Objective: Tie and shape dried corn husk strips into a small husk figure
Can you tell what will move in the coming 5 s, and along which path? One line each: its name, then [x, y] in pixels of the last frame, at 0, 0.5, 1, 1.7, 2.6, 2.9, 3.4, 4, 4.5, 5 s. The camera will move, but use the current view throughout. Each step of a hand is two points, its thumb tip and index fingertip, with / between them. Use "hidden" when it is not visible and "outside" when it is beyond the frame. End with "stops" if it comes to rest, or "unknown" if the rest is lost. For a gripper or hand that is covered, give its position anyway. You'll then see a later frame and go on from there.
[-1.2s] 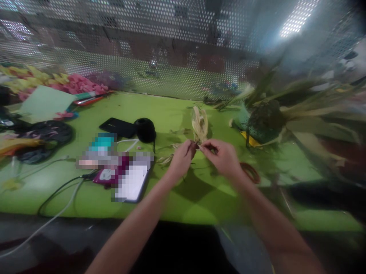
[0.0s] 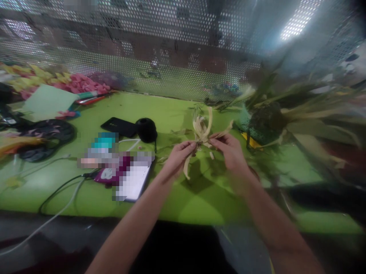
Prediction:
left hand: [197, 145]/[198, 144] [200, 148]/[201, 148] [202, 149]/[204, 148] [200, 149]/[199, 145] [197, 145]/[196, 146] [191, 143]/[192, 140] [195, 144]/[196, 144] [197, 145]/[198, 145] [200, 151]/[203, 147] [205, 150]/[202, 151]
right hand: [210, 140]/[211, 137] [210, 144]/[204, 139] [206, 142]/[208, 141] [204, 139]/[206, 144] [207, 144]/[206, 140] [196, 159]/[191, 158] [200, 153]/[197, 137] [204, 146]/[203, 146] [208, 143]/[209, 141] [207, 144]/[207, 143]

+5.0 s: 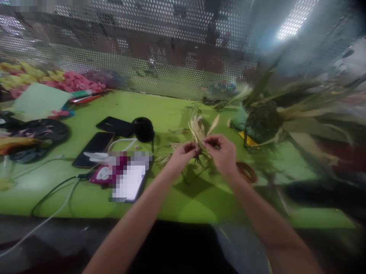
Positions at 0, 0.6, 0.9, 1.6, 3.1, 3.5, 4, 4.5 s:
left hand: [202, 149]/[199, 150] [194, 143]/[193, 146] [193, 143]/[194, 143] [196, 146]/[197, 145] [197, 147]/[198, 144] [195, 145]/[196, 143] [198, 147]/[199, 145] [198, 149]/[201, 148]
right hand: [204, 143]/[204, 142] [198, 147]/[200, 143] [200, 147]/[202, 149] [193, 155]/[194, 157] [197, 149]/[193, 149] [199, 147]/[195, 144] [203, 144]/[200, 142] [200, 149]/[197, 148]

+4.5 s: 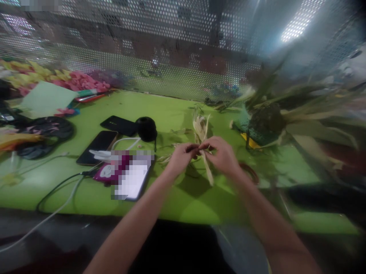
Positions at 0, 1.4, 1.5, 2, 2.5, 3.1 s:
left hand: [200, 150]/[203, 149] [197, 145]/[197, 144] [197, 146]/[197, 144] [196, 145]/[195, 141] stops
right hand: [202, 150]/[199, 149] [202, 146]/[200, 144] [204, 143]/[203, 142] [203, 140]/[204, 143] [201, 141]/[200, 150] [205, 142]/[206, 144]

